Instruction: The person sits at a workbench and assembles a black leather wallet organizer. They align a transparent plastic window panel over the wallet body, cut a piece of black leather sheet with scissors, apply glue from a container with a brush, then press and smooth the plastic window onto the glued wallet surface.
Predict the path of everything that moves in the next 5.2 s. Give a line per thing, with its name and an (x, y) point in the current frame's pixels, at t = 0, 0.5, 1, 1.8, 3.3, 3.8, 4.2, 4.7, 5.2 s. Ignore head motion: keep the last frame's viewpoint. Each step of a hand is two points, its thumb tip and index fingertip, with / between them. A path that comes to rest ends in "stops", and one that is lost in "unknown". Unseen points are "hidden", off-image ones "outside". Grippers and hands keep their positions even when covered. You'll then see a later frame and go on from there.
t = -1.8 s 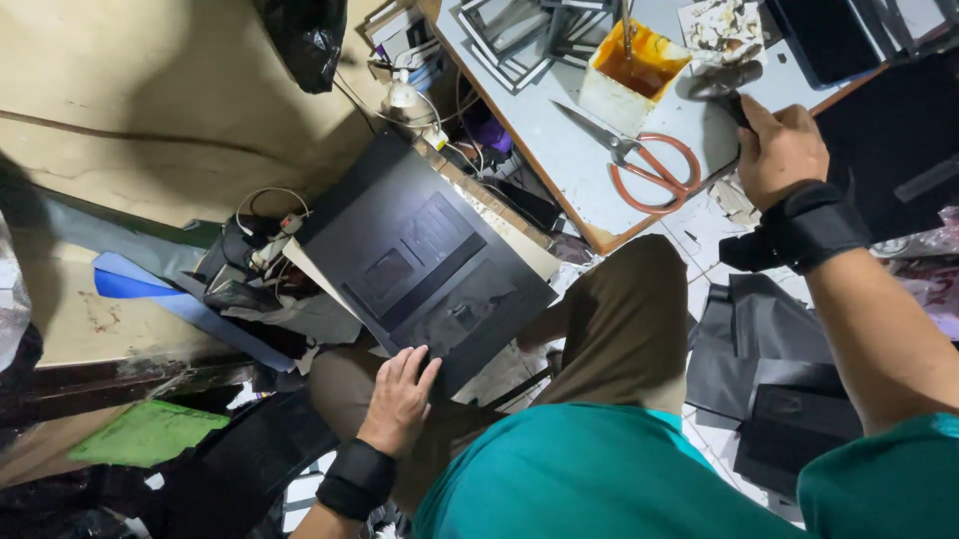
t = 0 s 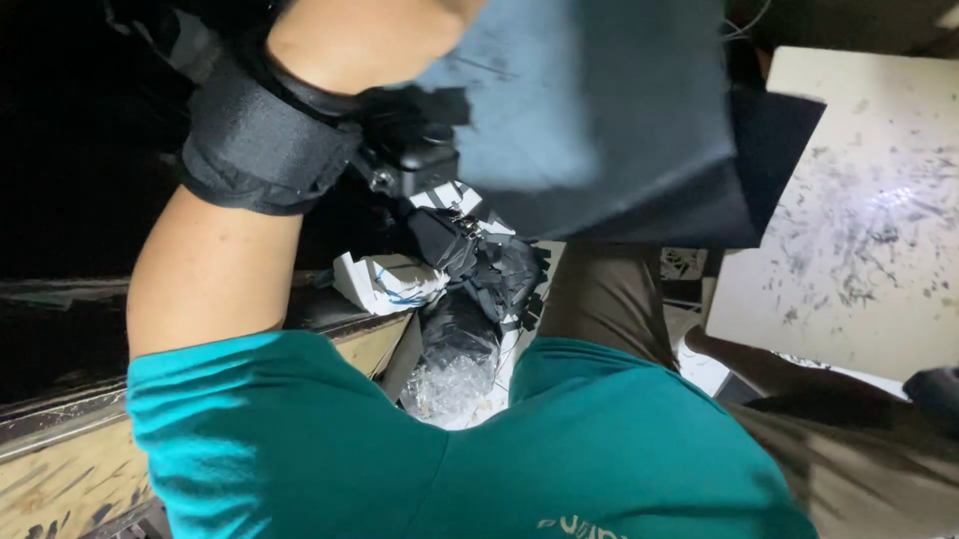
black leather wallet panel with card slots and lining: hidden hidden hidden (930, 503) (761, 464) (741, 450) (749, 461) outside outside

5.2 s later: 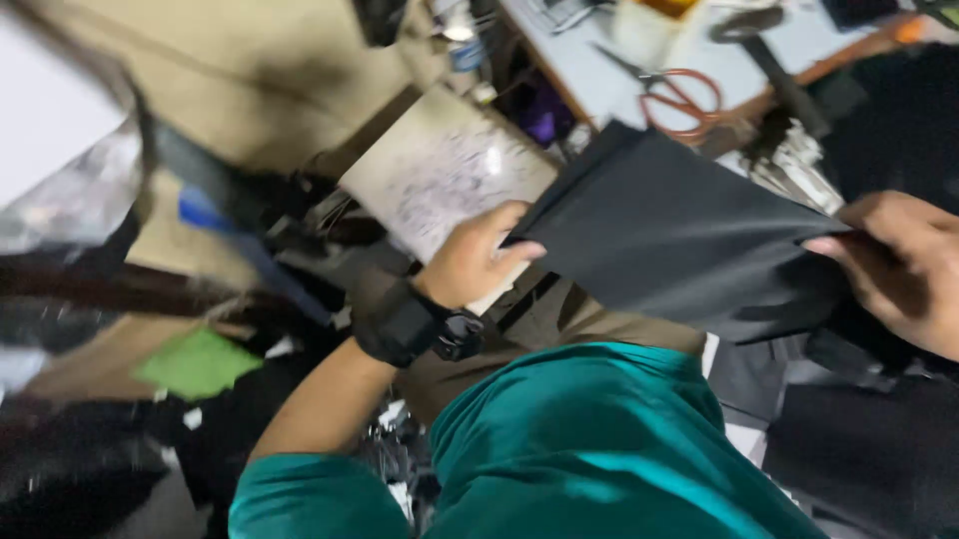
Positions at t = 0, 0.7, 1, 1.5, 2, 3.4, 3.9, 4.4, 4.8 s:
black leather wallet panel with card slots and lining: (682, 232) (432, 251) (451, 257) (458, 263) (459, 266) (465, 253) (457, 249) (427, 252) (410, 247)
red-handled scissors: (659, 87) (659, 87) (659, 87) (668, 122) (650, 136) (608, 181) (602, 190) (552, 223) (552, 258)
left hand: (537, 251)/(520, 222) (360, 306)/(349, 292) (372, 309)/(353, 293) (388, 305)/(366, 301) (389, 295)/(374, 301) (400, 246)/(369, 215) (375, 236)/(353, 241) (390, 313)/(382, 345) (308, 211)/(295, 206)
right hand: (808, 244)/(832, 238) (464, 197)/(455, 177) (541, 210)/(536, 190) (677, 158)/(680, 117) (658, 164)/(657, 129) (621, 214)/(623, 179) (617, 226)/(611, 191) (567, 250)/(561, 219) (568, 285)/(557, 247)

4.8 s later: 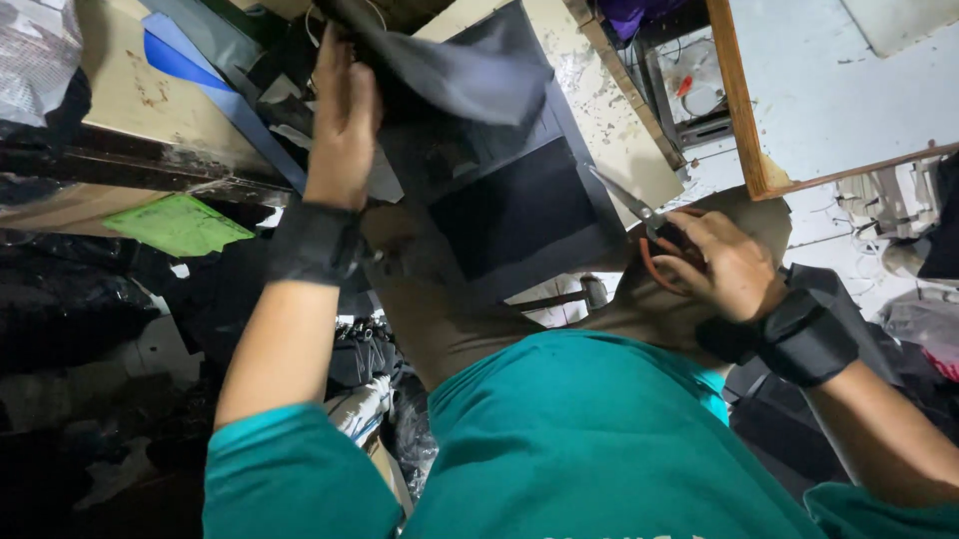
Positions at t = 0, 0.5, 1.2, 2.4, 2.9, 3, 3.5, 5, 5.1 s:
black leather wallet panel with card slots and lining: (487, 165) (494, 160) (495, 156) (500, 157) (512, 150) (511, 147) (520, 141) (522, 147) (522, 138)
red-handled scissors: (653, 222) (643, 223) (653, 228) (550, 232) (524, 238) (523, 237) (550, 227) (875, 72) (875, 72)
left hand: (375, 87)/(354, 73) (568, 175)/(582, 156) (581, 167)/(572, 163) (450, 219)/(445, 209) (471, 207)/(461, 210) (470, 206)/(462, 207) (458, 189)/(455, 191) (463, 102)/(423, 52) (464, 98)/(417, 51)
right hand: (666, 261)/(668, 212) (647, 264)/(659, 214) (658, 268)/(663, 225) (583, 263)/(565, 216) (550, 263)/(536, 225) (550, 261)/(536, 225) (573, 254)/(559, 215) (659, 238)/(662, 221) (646, 244)/(648, 220)

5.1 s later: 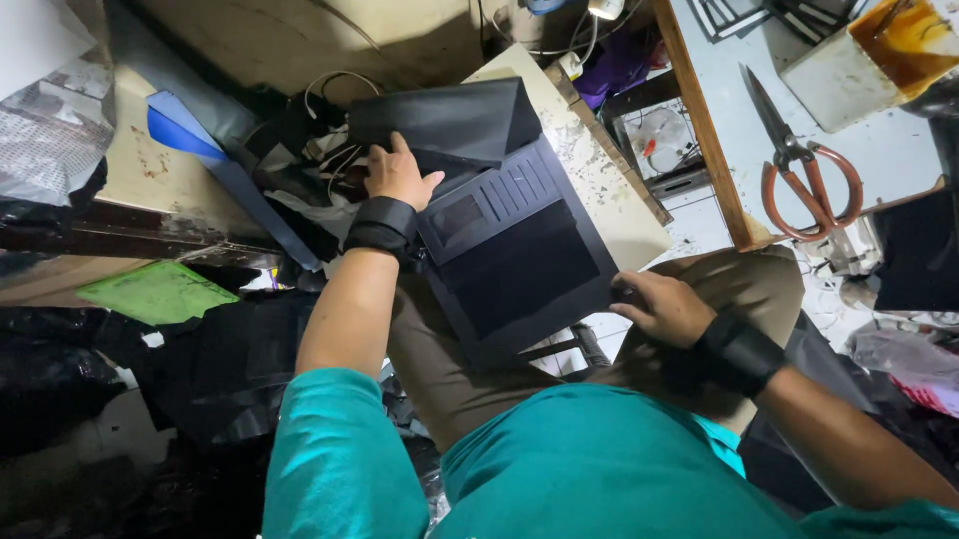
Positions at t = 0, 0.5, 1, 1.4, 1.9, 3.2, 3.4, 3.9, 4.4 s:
left hand: (438, 177)/(394, 137) (421, 150)/(403, 124) (399, 186)/(361, 153) (414, 194)/(387, 166) (415, 215)/(396, 178) (497, 248)/(491, 248) (487, 253)/(491, 261) (508, 259)/(475, 269) (494, 278)/(496, 259)
right hand: (613, 304)/(612, 282) (643, 276)/(634, 264) (632, 246)/(627, 235) (625, 267)/(624, 257) (619, 273)/(619, 266) (727, 252)/(732, 247) (783, 222)/(787, 225) (783, 242)/(787, 234) (778, 251)/(788, 239)

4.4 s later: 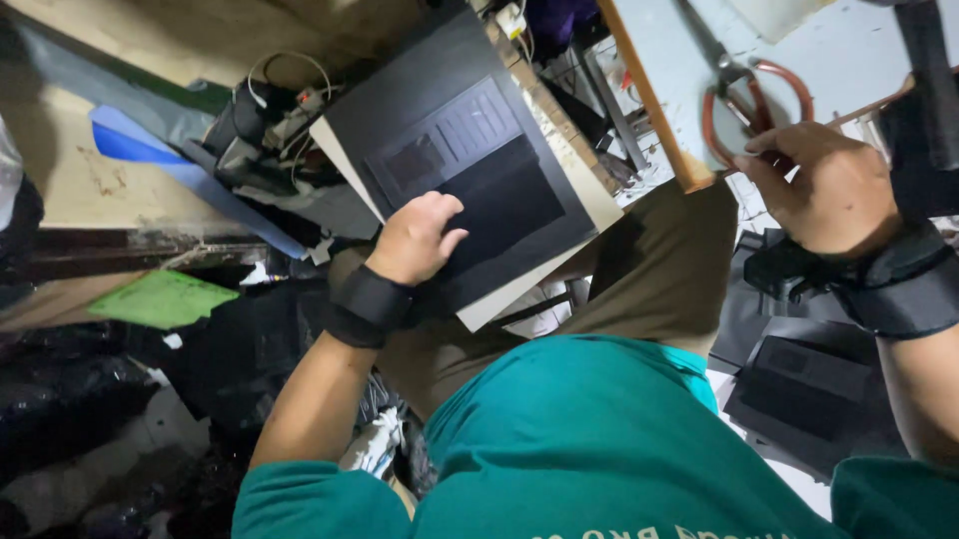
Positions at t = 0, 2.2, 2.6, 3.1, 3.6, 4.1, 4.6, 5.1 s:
black leather wallet panel with card slots and lining: (454, 165) (453, 203) (445, 205) (448, 200) (444, 205) (457, 203) (452, 214) (448, 208)
small glue brush: hidden hidden outside outside outside (618, 94) (553, 116) (535, 120)
left hand: (461, 234)/(459, 215) (418, 245)/(396, 269) (473, 238)/(503, 192) (493, 218)/(536, 201) (503, 221)/(522, 213) (488, 223)/(495, 218) (548, 223)/(550, 223) (512, 224)/(515, 224)
right hand: (747, 160)/(757, 144) outside outside outside outside (622, 95)/(616, 72) (553, 109)/(552, 103) (537, 112)/(533, 106)

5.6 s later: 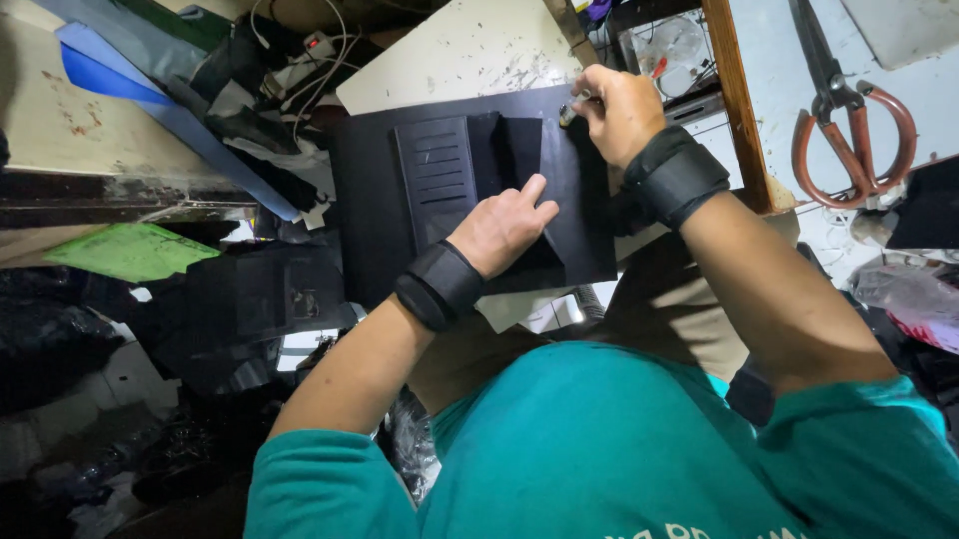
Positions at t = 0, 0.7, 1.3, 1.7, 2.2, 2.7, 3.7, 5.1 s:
black leather wallet panel with card slots and lining: (469, 195) (472, 188) (469, 184) (465, 191) (478, 192) (474, 177) (468, 163) (517, 115)
small glue brush: (572, 109) (582, 224) (633, 242) (674, 209) outside outside hidden hidden
left hand: (530, 218)/(539, 214) (538, 209)/(544, 211) (530, 214)/(542, 153) (537, 236)/(546, 140) (536, 234)/(550, 117) (436, 209)/(402, 191) (427, 201)/(397, 171) outside
right hand: (576, 99)/(575, 94) (591, 230)/(581, 217) (630, 253)/(627, 232) (674, 224)/(684, 213) outside outside outside outside

